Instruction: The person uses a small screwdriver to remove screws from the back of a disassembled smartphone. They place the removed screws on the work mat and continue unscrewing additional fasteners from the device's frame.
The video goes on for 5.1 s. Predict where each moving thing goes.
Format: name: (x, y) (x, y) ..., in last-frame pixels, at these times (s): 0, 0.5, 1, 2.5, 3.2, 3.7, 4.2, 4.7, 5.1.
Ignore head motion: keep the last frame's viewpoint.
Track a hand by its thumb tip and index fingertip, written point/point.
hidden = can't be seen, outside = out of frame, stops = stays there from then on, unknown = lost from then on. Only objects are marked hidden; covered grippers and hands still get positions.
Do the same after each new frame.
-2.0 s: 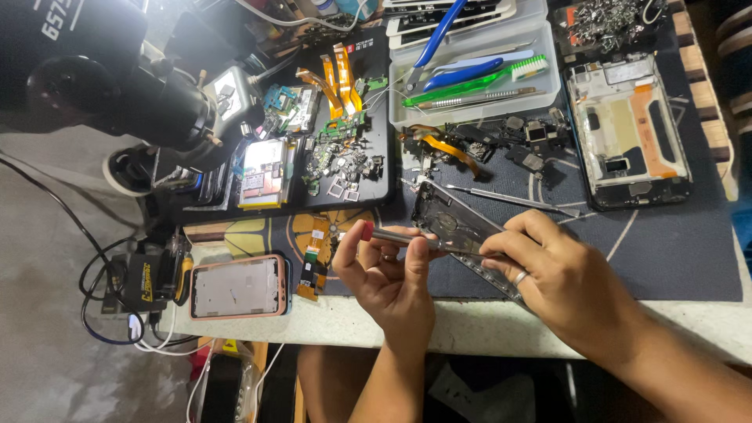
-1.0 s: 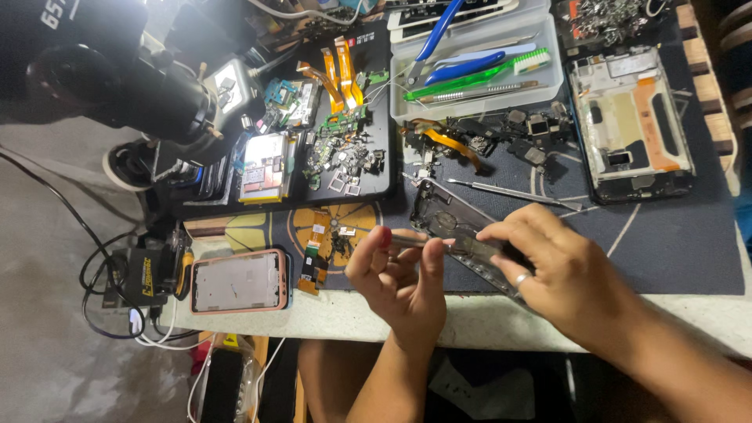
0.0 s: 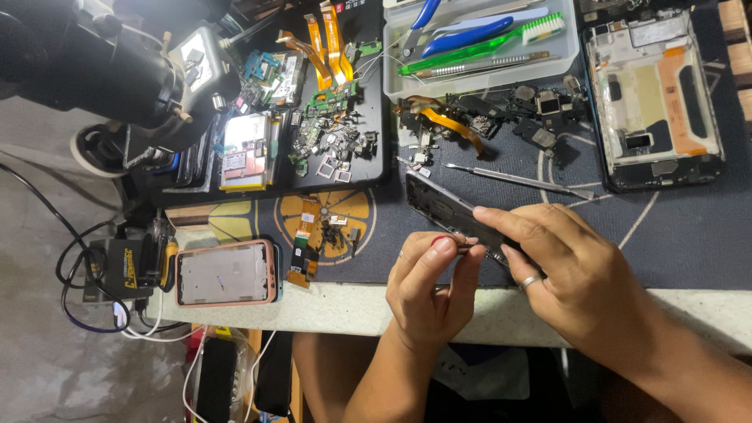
small screwdriver with red cap: (454, 247) (463, 244) (474, 242) (486, 250) (480, 245) (479, 246) (469, 242) stops
left hand: (478, 248)/(444, 243) (488, 248)/(462, 246) (496, 249)/(480, 246) (497, 252)/(487, 250) (485, 257)/(480, 251) (491, 253)/(481, 249) (479, 253)/(471, 245) (482, 254)/(476, 248) (483, 243)/(456, 235)

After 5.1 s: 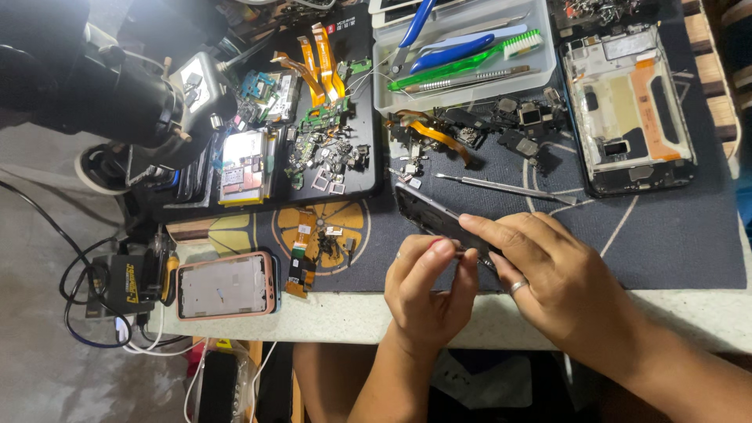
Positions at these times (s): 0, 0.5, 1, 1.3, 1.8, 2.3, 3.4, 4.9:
small screwdriver with red cap: (455, 249) (408, 246) (415, 236) (414, 235) (413, 238) (431, 235) (427, 239) (351, 268)
gray smartphone back housing: (459, 231) (468, 228) (472, 234) (471, 234) (470, 236) (469, 240) (471, 248) (445, 262)
left hand: (471, 251)/(442, 244) (422, 248)/(355, 237) (412, 239)/(353, 221) (410, 239)/(351, 219) (416, 238)/(360, 208) (436, 238)/(385, 201) (426, 239)/(374, 202) (337, 262)/(303, 236)
right hand: (498, 265)/(468, 217) (501, 260)/(476, 232) (489, 266)/(484, 239) (489, 258)/(487, 242) (489, 255)/(491, 240) (506, 265)/(485, 246) (494, 264)/(492, 254) (446, 195)/(446, 178)

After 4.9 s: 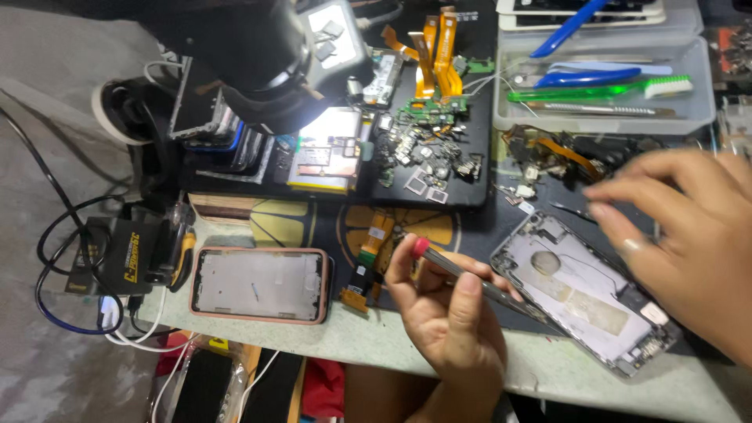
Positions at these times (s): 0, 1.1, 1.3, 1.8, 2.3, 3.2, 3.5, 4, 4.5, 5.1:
small screwdriver with red cap: (482, 286) (537, 317) (535, 313) (525, 307) (523, 309) (508, 282) (508, 278) (501, 284) (521, 293) (617, 330)
gray smartphone back housing: (582, 294) (622, 272) (627, 271) (634, 268) (627, 270) (628, 279) (620, 272) (614, 275) (626, 277) (631, 270)
left hand: (467, 276)/(412, 236) (541, 315)/(535, 302) (545, 314)/(524, 295) (530, 311)/(516, 295) (533, 311)/(512, 290) (537, 292)/(452, 225) (536, 288)/(454, 225) (535, 293)/(449, 238) (537, 300)/(472, 273) (620, 330)/(632, 341)
right hand: (595, 217)/(601, 197) (674, 283)/(653, 237) (682, 277)/(646, 241) (694, 276)/(648, 241) (683, 274)/(646, 234) (659, 304)/(657, 246) (648, 306)/(655, 252) (646, 302)/(651, 253) (655, 301)/(654, 246) (651, 304)/(664, 260)

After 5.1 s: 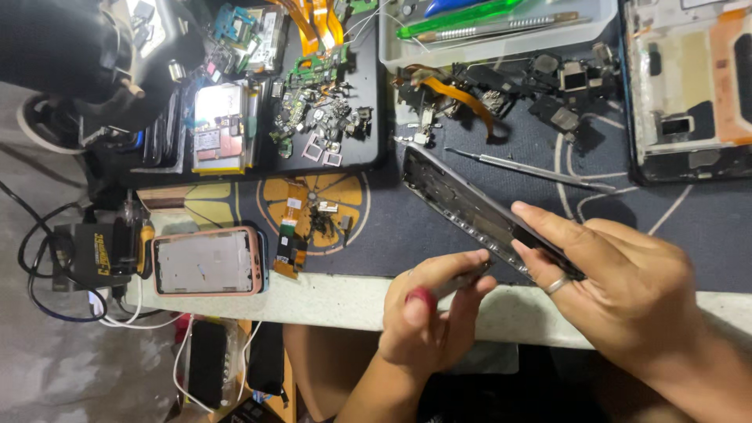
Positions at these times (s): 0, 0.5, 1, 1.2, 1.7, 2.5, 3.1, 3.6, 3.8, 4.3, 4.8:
small screwdriver with red cap: (454, 283) (451, 277) (464, 275) (476, 271) (498, 257) (520, 265) (507, 271) (502, 260) (497, 259) (479, 259) (477, 256)
left hand: (483, 278)/(430, 297) (472, 269)/(420, 288) (486, 268)/(436, 284) (494, 262)/(474, 278) (503, 259)/(502, 259) (519, 268)/(533, 261) (514, 273)/(521, 280) (511, 270)/(512, 273) (512, 256)/(504, 264) (500, 247)/(487, 259) (499, 251)/(471, 263)
right hand: (523, 249)/(522, 204) (519, 257)/(513, 209) (521, 265)/(512, 213) (524, 265)/(516, 212) (534, 280)/(516, 216) (536, 274)/(520, 215) (535, 264)/(517, 208) (534, 263)/(522, 207) (534, 264)/(525, 211) (531, 264)/(522, 211) (528, 260)/(524, 212)

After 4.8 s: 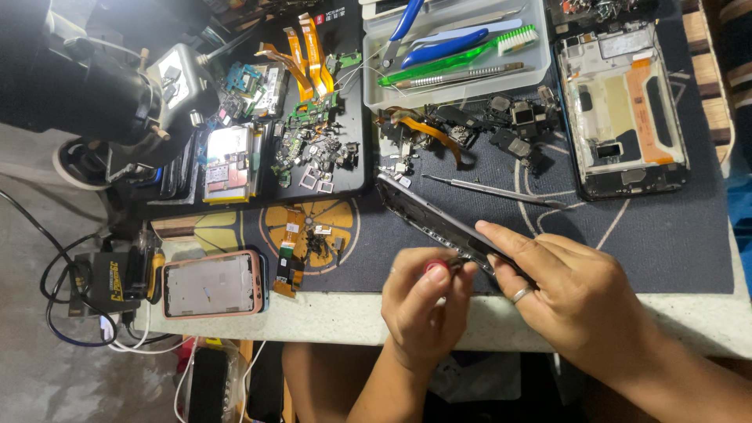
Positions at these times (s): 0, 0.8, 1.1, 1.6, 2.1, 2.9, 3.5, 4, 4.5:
small screwdriver with red cap: (447, 267) (399, 244) (401, 243) (417, 243) (418, 251) (456, 272) (461, 275) stops
left hand: (468, 265)/(437, 268) (410, 253)/(346, 232) (415, 250)/(352, 228) (437, 250)/(369, 233) (440, 255)/(373, 238) (471, 271)/(438, 272) (476, 274)/(442, 273) (473, 275)/(441, 277) (479, 276)/(448, 279)
right hand: (494, 272)/(485, 230) (514, 263)/(490, 238) (490, 269)/(487, 242) (488, 267)/(491, 247) (487, 268)/(491, 246) (512, 266)/(521, 227) stops

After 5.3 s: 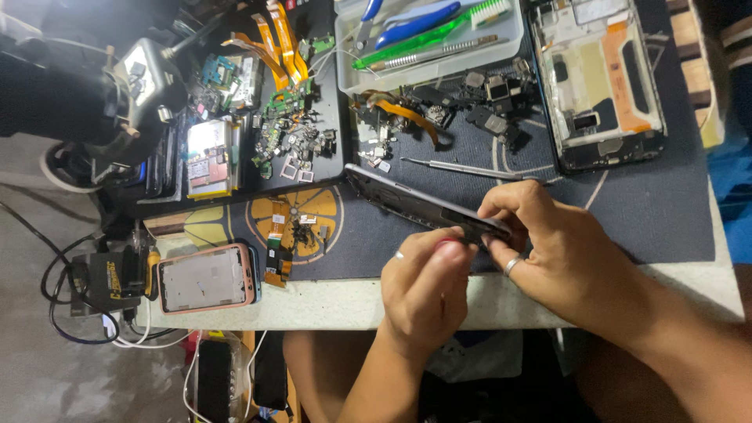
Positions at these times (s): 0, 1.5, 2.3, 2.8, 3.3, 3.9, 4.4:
small screwdriver with red cap: (454, 243) (459, 223) (471, 223) (469, 225) (465, 227) (417, 232) (403, 223)
gray smartphone back housing: (427, 206) (431, 197) (434, 193) (435, 193) stops
left hand: (468, 245)/(457, 241) (474, 228)/(462, 214) (482, 230)/(468, 209) (480, 232)/(463, 209) (476, 238)/(456, 222) (430, 236)/(364, 230) (395, 228)/(335, 218)
right hand: (486, 245)/(495, 201) (487, 234)/(491, 189) (488, 232)/(497, 186) (486, 235)/(495, 189) (487, 233)/(494, 188) (499, 236)/(479, 218) (489, 236)/(475, 212)

